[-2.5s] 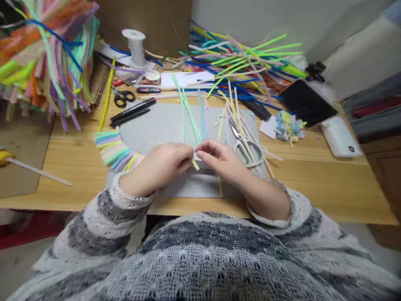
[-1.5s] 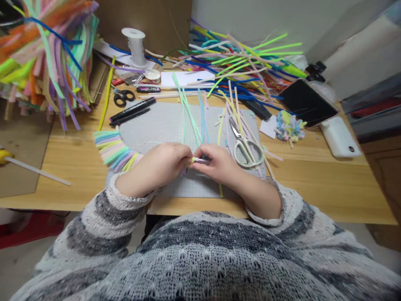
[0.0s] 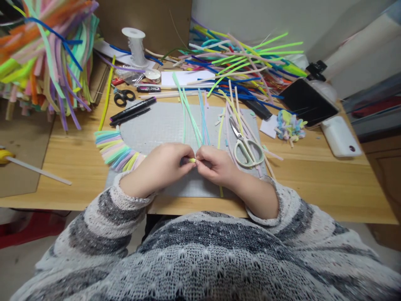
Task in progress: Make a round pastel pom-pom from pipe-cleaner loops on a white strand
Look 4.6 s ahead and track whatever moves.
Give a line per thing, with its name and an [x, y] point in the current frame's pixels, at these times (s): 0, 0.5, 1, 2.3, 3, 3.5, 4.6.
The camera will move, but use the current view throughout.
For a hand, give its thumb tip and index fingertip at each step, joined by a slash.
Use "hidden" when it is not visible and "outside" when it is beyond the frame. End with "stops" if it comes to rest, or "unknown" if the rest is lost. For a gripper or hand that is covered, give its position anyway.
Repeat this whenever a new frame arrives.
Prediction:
small white card: hidden hidden hidden hidden hidden [200, 159] [221, 138]
left hand: [192, 164]/[192, 162] [195, 162]/[194, 162] [194, 164]/[194, 159] [192, 166]/[191, 162] [192, 159]/[191, 162] [192, 159]/[192, 161] [194, 149]/[190, 149]
right hand: [196, 164]/[203, 167] [196, 163]/[203, 167] [196, 163]/[203, 166] [196, 164]/[203, 169] [197, 161]/[202, 166] [202, 165]/[206, 167] [220, 135]/[225, 126]

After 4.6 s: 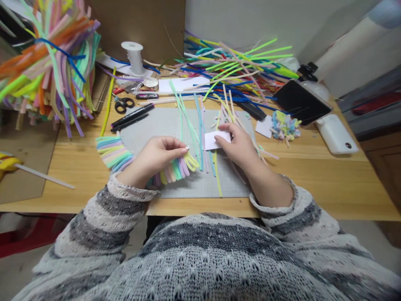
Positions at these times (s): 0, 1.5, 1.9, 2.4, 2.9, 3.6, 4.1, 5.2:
pastel pipe-cleaner loops on a white strand: [125, 160] [131, 159] [132, 159] stops
left hand: [191, 151]/[187, 151] [187, 140]/[183, 137] [188, 140]/[184, 138] [188, 142]/[185, 140] [189, 143]/[185, 141] [193, 148]/[190, 145] [195, 151]/[195, 149] [198, 152]/[196, 153]
right hand: [216, 137]/[220, 128] [195, 155]/[193, 156] [195, 157]/[193, 157] [194, 156]/[194, 163] [200, 154]/[194, 153] [198, 155]/[195, 156] [187, 165]/[189, 161] [199, 156]/[198, 156]

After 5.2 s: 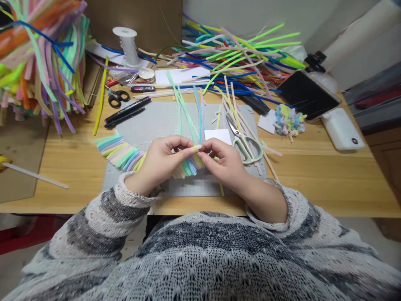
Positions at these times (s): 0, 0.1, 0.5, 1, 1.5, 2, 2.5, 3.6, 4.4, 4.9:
left hand: [197, 150]/[195, 150] [198, 150]/[195, 151] [200, 151]/[195, 150] [200, 153]/[195, 152] [201, 154]/[195, 154] [198, 156]/[194, 153] [198, 155]/[194, 155] [200, 168]/[196, 169] [198, 158]/[193, 159] [197, 157]/[192, 161]

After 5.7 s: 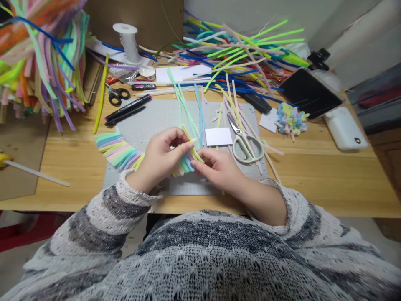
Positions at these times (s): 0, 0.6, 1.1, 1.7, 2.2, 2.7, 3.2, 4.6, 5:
left hand: [193, 144]/[187, 147] [195, 149]/[191, 149] [197, 153]/[193, 151] [191, 144]/[189, 140] [199, 150]/[195, 146] [191, 144]/[189, 140] [196, 148]/[194, 144] [201, 156]/[196, 157] [199, 160]/[195, 155]
right hand: [191, 163]/[196, 168] [197, 156]/[204, 160] [199, 158]/[196, 162] [202, 155]/[198, 156] [198, 160]/[192, 162] [199, 165]/[197, 168] [191, 163]/[189, 161] [200, 150]/[203, 155] [200, 149]/[203, 154]

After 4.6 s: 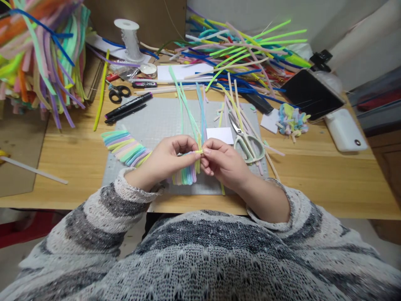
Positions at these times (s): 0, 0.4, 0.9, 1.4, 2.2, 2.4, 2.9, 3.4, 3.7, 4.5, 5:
white-handled scissors: [244, 138] [244, 138] [244, 138] [244, 138] [244, 138] [244, 138] [244, 138] [244, 138] [244, 138] [241, 136] [255, 138]
left hand: [203, 156]/[198, 157] [201, 159]/[197, 154] [201, 157]/[196, 157] [199, 165]/[198, 160] [196, 163]/[195, 160] [196, 163]/[196, 160] [203, 155]/[199, 155] [200, 153]/[197, 154] [201, 155]/[197, 157] [197, 148]/[194, 147] [195, 145]/[193, 142]
right hand: [202, 149]/[205, 155] [202, 148]/[205, 154] [200, 154]/[205, 161] [197, 158]/[203, 164] [197, 159]/[201, 164] [198, 158]/[201, 163] [200, 154]/[205, 157] [199, 155]/[203, 157] [196, 157]/[207, 160] [241, 139]/[246, 143] [252, 143]/[253, 145]

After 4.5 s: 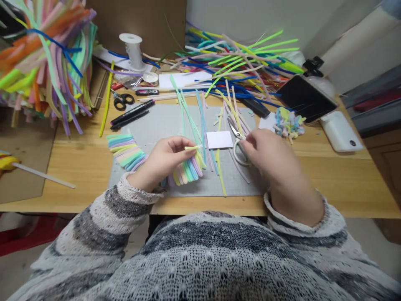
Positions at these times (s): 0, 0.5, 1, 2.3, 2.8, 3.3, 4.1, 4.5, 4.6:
white-handled scissors: [239, 139] [253, 141] [228, 177] [214, 173] [216, 173] [215, 174] [239, 160] [239, 140] [230, 129]
left hand: [199, 151]/[195, 150] [196, 148]/[194, 146] [195, 145]/[190, 142] [191, 145]/[187, 139] [192, 145]/[189, 140] [192, 146]/[189, 140] [194, 146]/[190, 142] [195, 148]/[193, 144] [197, 149]/[195, 146]
right hand: [240, 142]/[245, 145] [250, 145]/[252, 148] [246, 180]/[227, 194] [223, 173]/[210, 192] [224, 173]/[210, 192] [226, 175]/[213, 195] [231, 167]/[233, 169] [238, 144]/[241, 147] [217, 147]/[215, 147]

